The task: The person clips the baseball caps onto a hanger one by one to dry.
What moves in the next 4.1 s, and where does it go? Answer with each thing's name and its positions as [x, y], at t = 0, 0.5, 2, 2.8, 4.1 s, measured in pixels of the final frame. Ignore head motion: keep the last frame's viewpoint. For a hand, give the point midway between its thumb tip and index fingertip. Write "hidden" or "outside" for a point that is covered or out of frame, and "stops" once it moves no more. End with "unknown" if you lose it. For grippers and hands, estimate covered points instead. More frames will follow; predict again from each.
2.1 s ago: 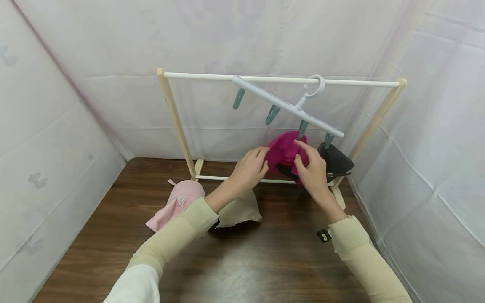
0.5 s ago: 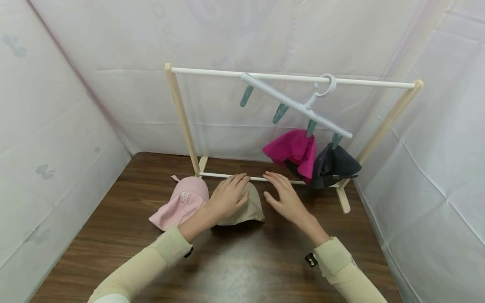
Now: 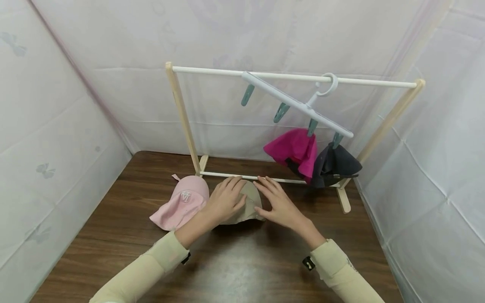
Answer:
beige baseball cap: [246, 204] [246, 204] [235, 200] stops
left hand: [239, 189] [235, 203] [218, 214] stops
right hand: [248, 196] [241, 207] [236, 212] stops

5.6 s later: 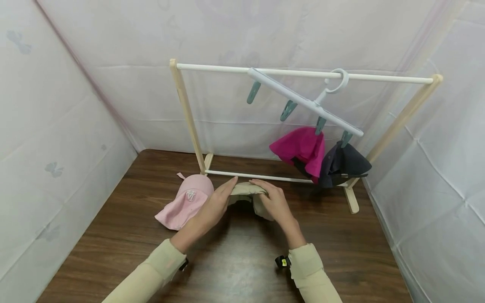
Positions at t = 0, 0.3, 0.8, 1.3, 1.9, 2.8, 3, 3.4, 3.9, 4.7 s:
beige baseball cap: [247, 194] [248, 194] [252, 193] [255, 193] [259, 191] [262, 183] [265, 178] [269, 174] [269, 169] [269, 160]
left hand: [228, 185] [229, 182] [232, 179] [238, 177] [242, 176] [246, 169] [251, 164] [259, 157] [264, 147] [263, 137]
right hand: [249, 187] [250, 184] [252, 181] [255, 179] [258, 175] [262, 167] [265, 162] [268, 157] [266, 150] [273, 143]

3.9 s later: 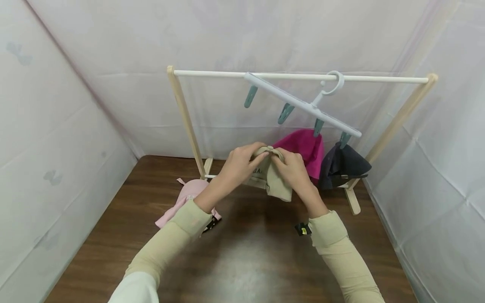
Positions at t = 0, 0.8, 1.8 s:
beige baseball cap: [268, 172] [267, 162] [267, 160]
left hand: [263, 150] [261, 140] [260, 135]
right hand: [265, 153] [271, 145] [285, 121]

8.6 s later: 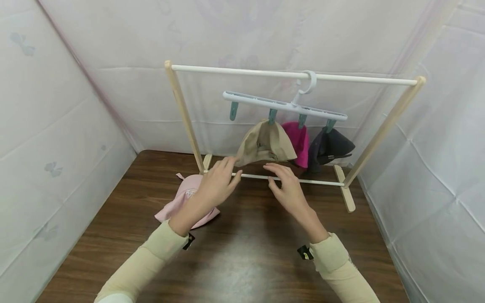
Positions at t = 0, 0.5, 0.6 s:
left hand: [234, 165] [225, 180] [222, 182]
right hand: [260, 172] [249, 174] [247, 175]

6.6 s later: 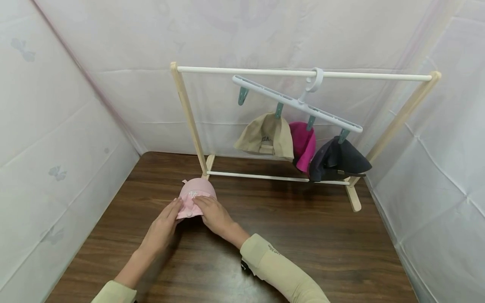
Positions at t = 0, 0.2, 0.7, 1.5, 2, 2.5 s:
left hand: [175, 209] [174, 209] [172, 204] [178, 195] [179, 195] [186, 188]
right hand: [191, 206] [192, 204] [193, 199] [197, 188] [197, 189] [201, 183]

